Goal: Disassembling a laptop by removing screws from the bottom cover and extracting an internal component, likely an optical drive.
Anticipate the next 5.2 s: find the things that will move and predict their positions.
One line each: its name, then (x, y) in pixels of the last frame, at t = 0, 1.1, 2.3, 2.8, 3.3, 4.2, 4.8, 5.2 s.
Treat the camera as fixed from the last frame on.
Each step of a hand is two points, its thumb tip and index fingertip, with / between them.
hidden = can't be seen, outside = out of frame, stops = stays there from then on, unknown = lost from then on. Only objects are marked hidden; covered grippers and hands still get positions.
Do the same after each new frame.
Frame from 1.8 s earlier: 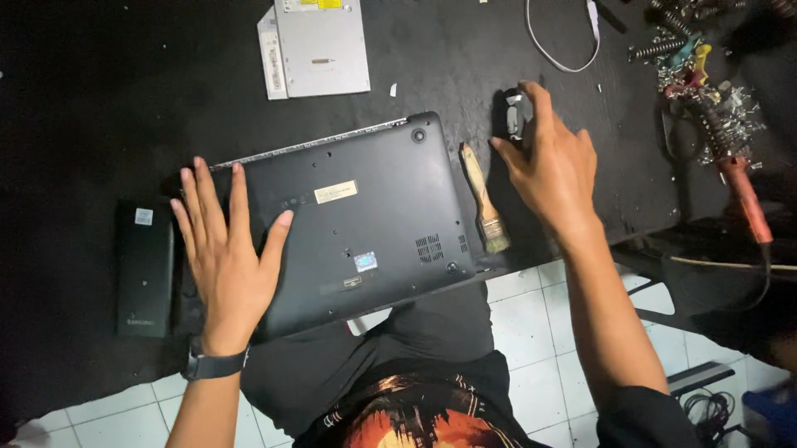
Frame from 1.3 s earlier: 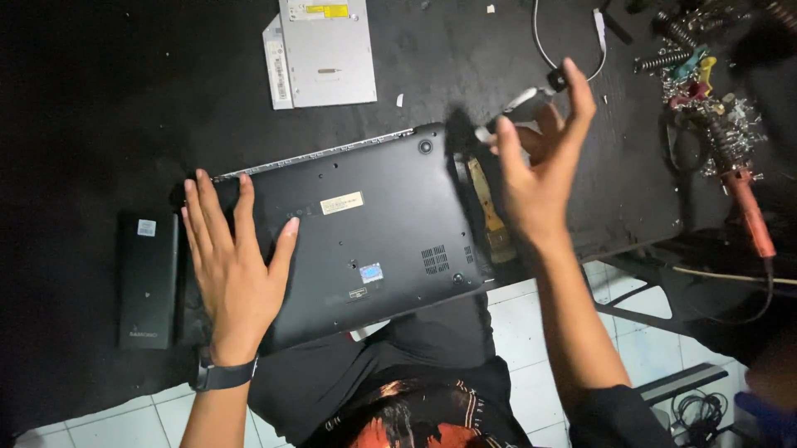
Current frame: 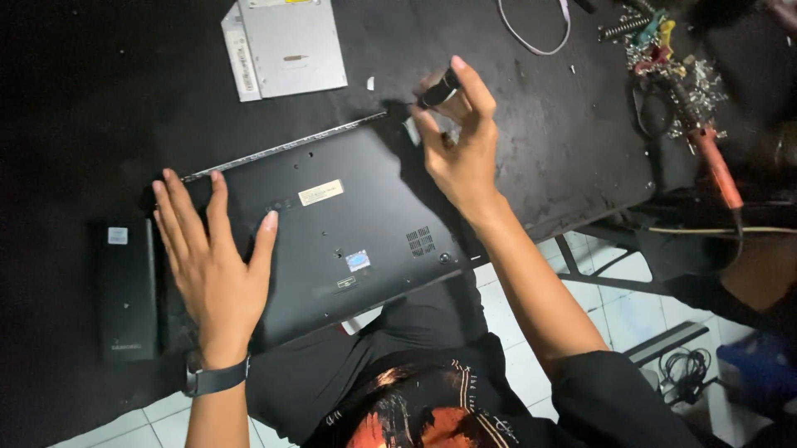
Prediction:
black and silver screwdriver: (435, 95) (501, 196) (518, 241) (497, 266) (487, 288) (417, 306) (338, 274) (323, 282)
right hand: (416, 109)/(458, 65) (475, 207)/(536, 188) (481, 236)/(560, 241) (455, 273)/(523, 269) (455, 286)/(524, 295) (412, 298)/(436, 311) (343, 271)/(359, 265) (329, 275)/(328, 283)

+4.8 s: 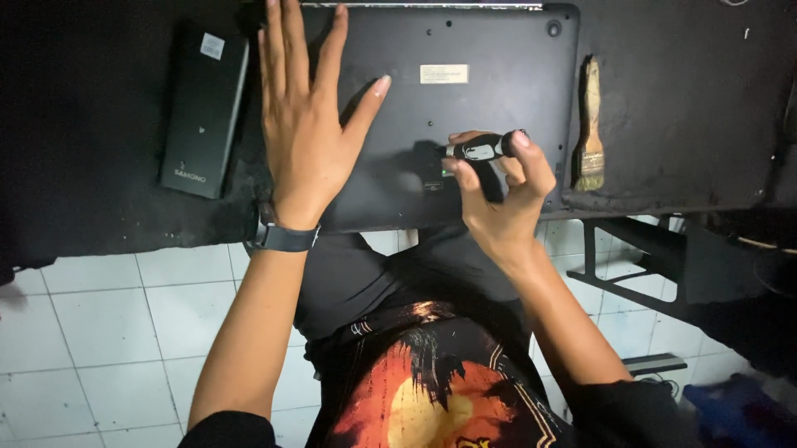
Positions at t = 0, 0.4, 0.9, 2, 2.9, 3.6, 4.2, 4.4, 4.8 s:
black and silver screwdriver: (481, 149) (455, 155) (448, 211) (330, 228) (304, 241) outside outside outside outside
left hand: (383, 73)/(343, 5) (384, 73)/(342, 7) (383, 74)/(342, 12) (289, 228)/(300, 94) (237, 182)/(301, 86) (314, 192)/(293, 29) (314, 192)/(291, 27) (315, 193)/(291, 27) (314, 194)/(298, 44)
right hand: (460, 161)/(515, 144) (432, 165)/(473, 153) (423, 217)/(483, 213) (319, 235)/(348, 227) (318, 246)/(296, 253) outside (458, 16)/outside outside (343, 3)/outside

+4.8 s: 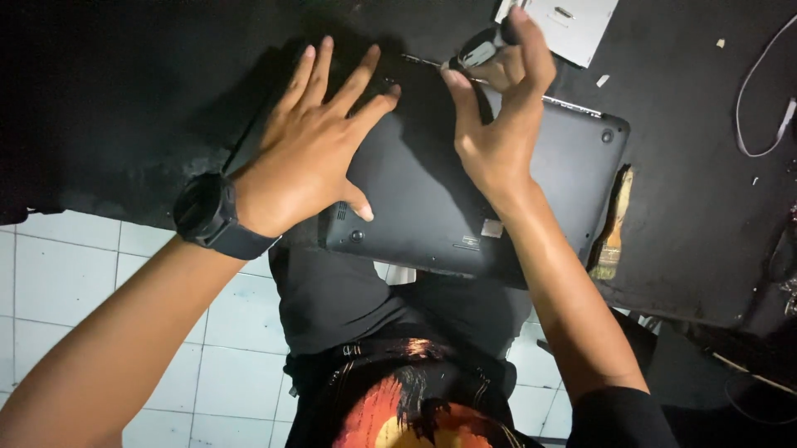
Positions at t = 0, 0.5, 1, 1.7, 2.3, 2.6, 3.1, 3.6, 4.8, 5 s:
black and silver screwdriver: (479, 50) (445, 63) (477, 48) (393, 33) (384, 135) (361, 158) (366, 164) (371, 157) (565, 205) (553, 217)
left hand: (364, 221)/(399, 92) (361, 220)/(403, 86) (362, 221)/(399, 91) (361, 222)/(390, 90) (363, 214)/(400, 87) (362, 217)/(399, 85) (375, 206)/(401, 87) (376, 214)/(404, 89) (411, 199)/(410, 82) (410, 197)/(411, 82)
right hand: (452, 72)/(522, 18) (423, 86)/(465, 43) (443, 69)/(530, 32) (383, 55)/(408, 0) (366, 150)/(406, 104) (344, 165)/(354, 138) (343, 177)/(338, 154) (357, 159)/(347, 153) (524, 207)/(609, 201) (517, 215)/(593, 218)

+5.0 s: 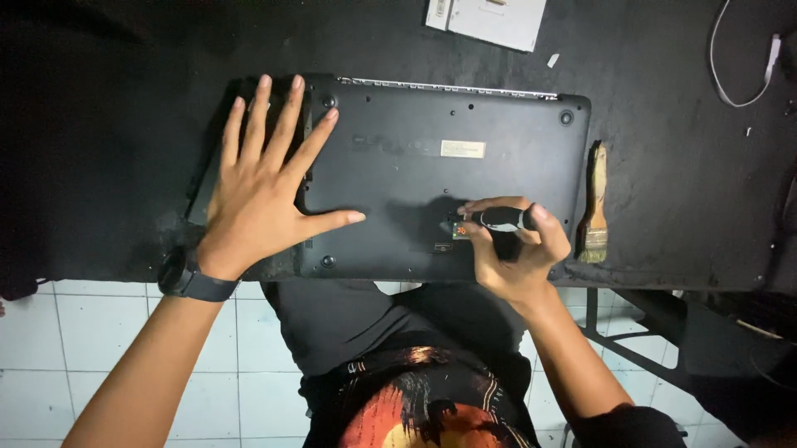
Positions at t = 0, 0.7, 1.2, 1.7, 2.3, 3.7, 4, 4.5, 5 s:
black and silver screwdriver: (498, 219) (472, 234) (474, 244) outside (532, 3) (511, 265) (595, 222) (577, 214) (604, 154)
dark screwdriver bit case: (208, 174) (208, 174) (208, 174) (208, 174) (208, 174) (421, 295) (451, 304) (476, 295) (483, 285)
silver optical drive: (488, 19) (488, 19) (488, 19) (488, 19) outside (506, 11) stops
left hand: (363, 218)/(337, 109) (364, 217)/(338, 107) (363, 216)/(342, 106) (360, 208)/(338, 108) (337, 188)/(300, 101) (430, 297)/(433, 250) (455, 305)/(443, 284) (482, 299)/(469, 278) (466, 267)/(468, 275)
right hand: (470, 219)/(529, 217) (441, 239)/(471, 245) (461, 241)/(492, 257) (560, 8)/(583, 0) (516, 17)/(528, 1) (489, 269)/(461, 225) (560, 227)/(565, 183) (549, 227)/(527, 216) (571, 152)/(602, 189)

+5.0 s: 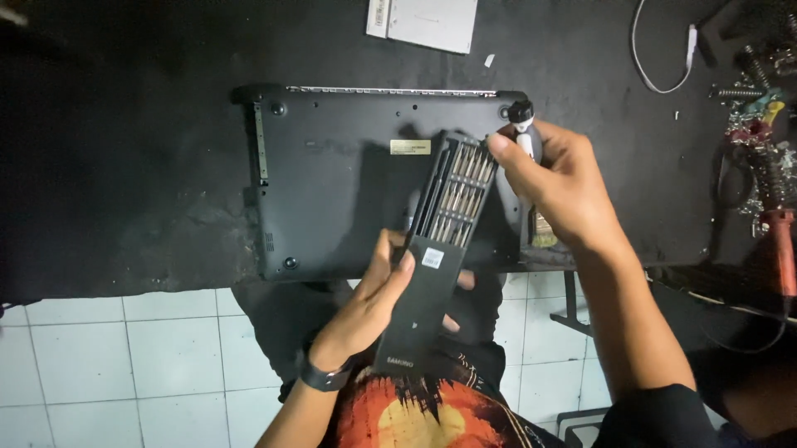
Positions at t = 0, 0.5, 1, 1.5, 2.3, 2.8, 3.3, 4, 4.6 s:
black and silver screwdriver: (524, 139) (549, 148) (483, 210) (564, 129) (552, 20) outside (605, 60) (507, 224) (533, 196)
dark screwdriver bit case: (427, 268) (418, 246) (426, 242) (435, 254) (276, 282) (188, 190) (191, 183) stops
silver optical drive: (422, 21) (422, 21) (422, 21) (422, 21) (422, 21) outside (507, 43) (424, 180) (413, 193)
left hand: (410, 252)/(418, 262) (415, 249)/(426, 221) (427, 248)/(411, 211) (434, 260)/(445, 231) (259, 240)/(246, 202) (190, 148)/(150, 96) (214, 155)/(171, 109) (412, 236)/(390, 167) (413, 229)/(381, 155)
right hand: (496, 139)/(527, 172) (506, 166)/(507, 143) (470, 223)/(467, 203) (508, 140)/(524, 107) (510, 23)/outside (447, 48)/outside (540, 57)/(601, 26) (480, 228)/(488, 205) (526, 206)/(558, 148)

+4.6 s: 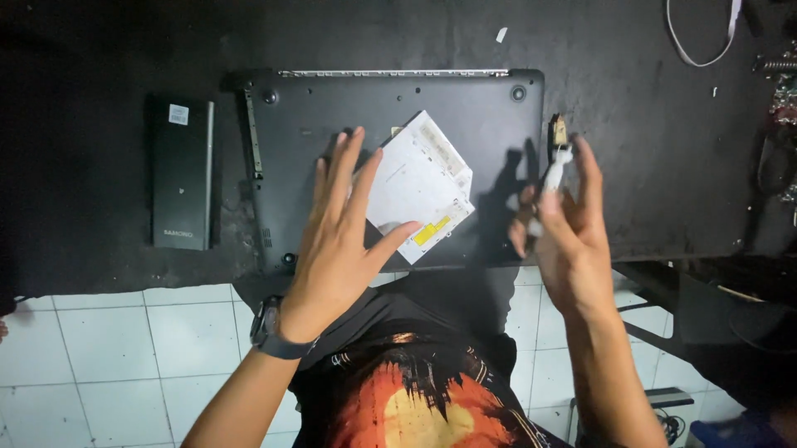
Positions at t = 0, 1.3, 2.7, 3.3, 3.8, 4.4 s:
black and silver screwdriver: (549, 189) (578, 136) (498, 126) (494, 125) (459, 138) (466, 124)
silver optical drive: (416, 189) (414, 214) (417, 196) (415, 197) stops
left hand: (417, 226)/(381, 147) (369, 242)/(416, 252) (437, 215)/(416, 156) stops
right hand: (541, 201)/(579, 135) (564, 132)/(645, 124) (476, 126)/(557, 117) (474, 124)/(556, 112) (445, 136)/(490, 132) (431, 131)/(507, 111)

